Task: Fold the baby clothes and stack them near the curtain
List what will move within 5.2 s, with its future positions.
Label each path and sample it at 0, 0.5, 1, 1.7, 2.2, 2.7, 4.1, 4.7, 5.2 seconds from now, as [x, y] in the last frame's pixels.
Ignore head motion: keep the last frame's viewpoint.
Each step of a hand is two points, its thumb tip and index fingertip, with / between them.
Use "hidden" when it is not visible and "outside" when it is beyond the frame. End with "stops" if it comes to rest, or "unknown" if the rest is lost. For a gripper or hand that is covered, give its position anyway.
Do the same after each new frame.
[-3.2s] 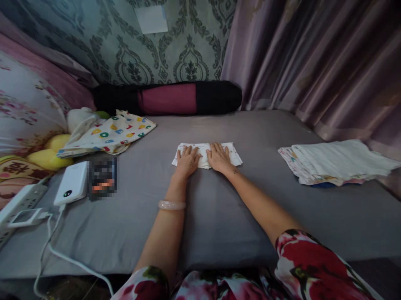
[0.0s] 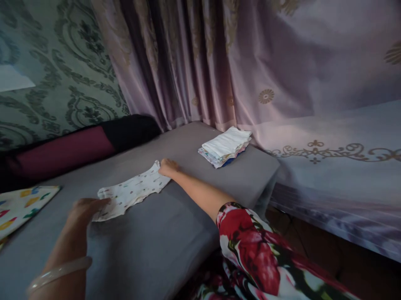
white baby garment with small dots: [132, 192] [166, 160] [218, 137] [233, 135] [229, 138] [224, 141] [175, 157] stops
right hand: [162, 169]/[163, 167] [182, 142]/[181, 144] [226, 122]/[226, 121] [239, 125]/[239, 123] [237, 131]/[237, 127] [235, 134]/[235, 132] [200, 140]/[201, 136] [143, 183]/[147, 174] [145, 182]/[147, 175]

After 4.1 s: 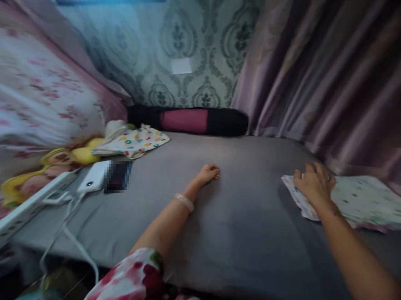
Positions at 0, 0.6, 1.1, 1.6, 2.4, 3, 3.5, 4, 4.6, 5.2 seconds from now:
baby shirt with colorful letter print: [139, 140] [139, 140] [139, 140] [139, 140] [138, 138] [155, 143] [175, 153] [191, 159] [209, 160] [218, 174]
left hand: [220, 168]/[220, 169] [182, 172]/[185, 174] [122, 183]/[123, 182] [124, 176]/[121, 177] [115, 147]/[116, 148] [153, 134]/[155, 137] [192, 144]/[192, 148] [219, 164]/[214, 153] [211, 170]/[215, 146] [212, 157]/[212, 164]
right hand: [296, 169]/[298, 163] [212, 171]/[217, 165] [213, 171]/[217, 166] [214, 171]/[217, 166] [214, 170]/[217, 166] [214, 170]/[217, 165] [207, 172]/[211, 162] [217, 168]/[214, 162] [242, 153]/[236, 148] unknown

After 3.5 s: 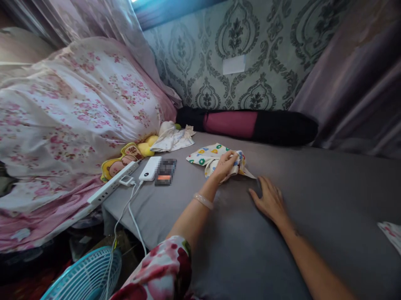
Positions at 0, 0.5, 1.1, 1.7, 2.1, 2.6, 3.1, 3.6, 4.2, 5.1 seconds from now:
baby shirt with colorful letter print: [218, 160] [234, 169] [258, 175] [272, 199] [263, 199] [271, 189] [273, 190] [278, 183] [277, 159] [284, 131]
left hand: [239, 154]/[238, 158] [275, 186]/[267, 169] [261, 189]/[271, 162] [269, 177]/[266, 184] [272, 178]/[271, 188] [255, 161]/[255, 168] [258, 173]/[256, 173] [257, 152]/[252, 149] [249, 96]/[246, 95] [257, 78]/[252, 82]
right hand: [252, 189]/[258, 177] [267, 186]/[262, 178] [313, 178]/[302, 168] unknown

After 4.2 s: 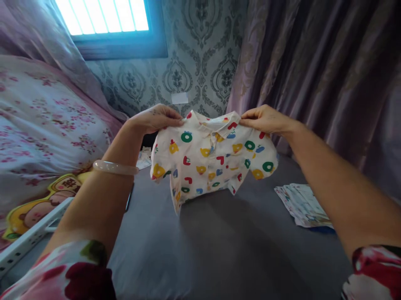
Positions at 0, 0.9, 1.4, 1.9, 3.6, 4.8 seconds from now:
baby shirt with colorful letter print: [211, 160] [213, 142] [223, 165] [219, 151] [213, 150] [211, 207]
left hand: [184, 122]/[182, 121] [187, 111]/[186, 113] [199, 124]/[198, 125] [199, 124]/[197, 124] [188, 112]/[191, 112] [191, 160]/[193, 161]
right hand: [237, 118]/[240, 122] [237, 116]/[236, 118] [242, 125]/[236, 127] [240, 124]/[234, 123] [241, 112]/[238, 116] [226, 161]/[226, 162]

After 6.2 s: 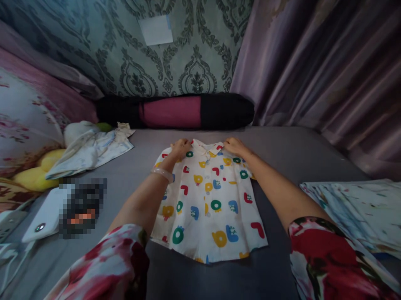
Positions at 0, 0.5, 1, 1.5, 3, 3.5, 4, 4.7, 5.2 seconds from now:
baby shirt with colorful letter print: [209, 200] [208, 200] [206, 194] [207, 192] [213, 190] [208, 189] stops
right hand: [225, 145]/[223, 148] [220, 143]/[220, 143] [220, 142]/[218, 141] unknown

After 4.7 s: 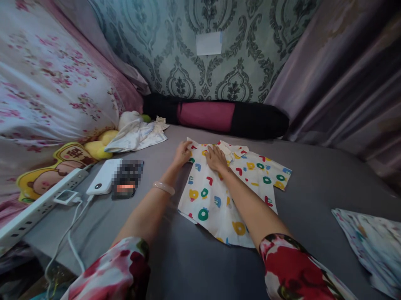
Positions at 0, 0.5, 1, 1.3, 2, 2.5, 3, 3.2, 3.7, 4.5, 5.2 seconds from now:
left hand: [187, 151]/[193, 143] [185, 156]/[188, 147] [183, 168]/[183, 170] [186, 186]/[182, 192] [181, 204]/[173, 204] [185, 194]/[178, 195] [193, 175]/[197, 170] [190, 176]/[195, 172] [190, 178]/[191, 170] [221, 193]/[218, 179] [223, 222]/[218, 188]
right hand: [206, 153]/[209, 147] [204, 154]/[207, 148] [234, 176]/[230, 168] [272, 197]/[268, 196] [273, 228]/[283, 243] [275, 222]/[283, 232] [239, 191]/[241, 180] [238, 192]/[242, 180] [272, 192]/[273, 187] [262, 196]/[264, 188] [246, 226]/[246, 206]

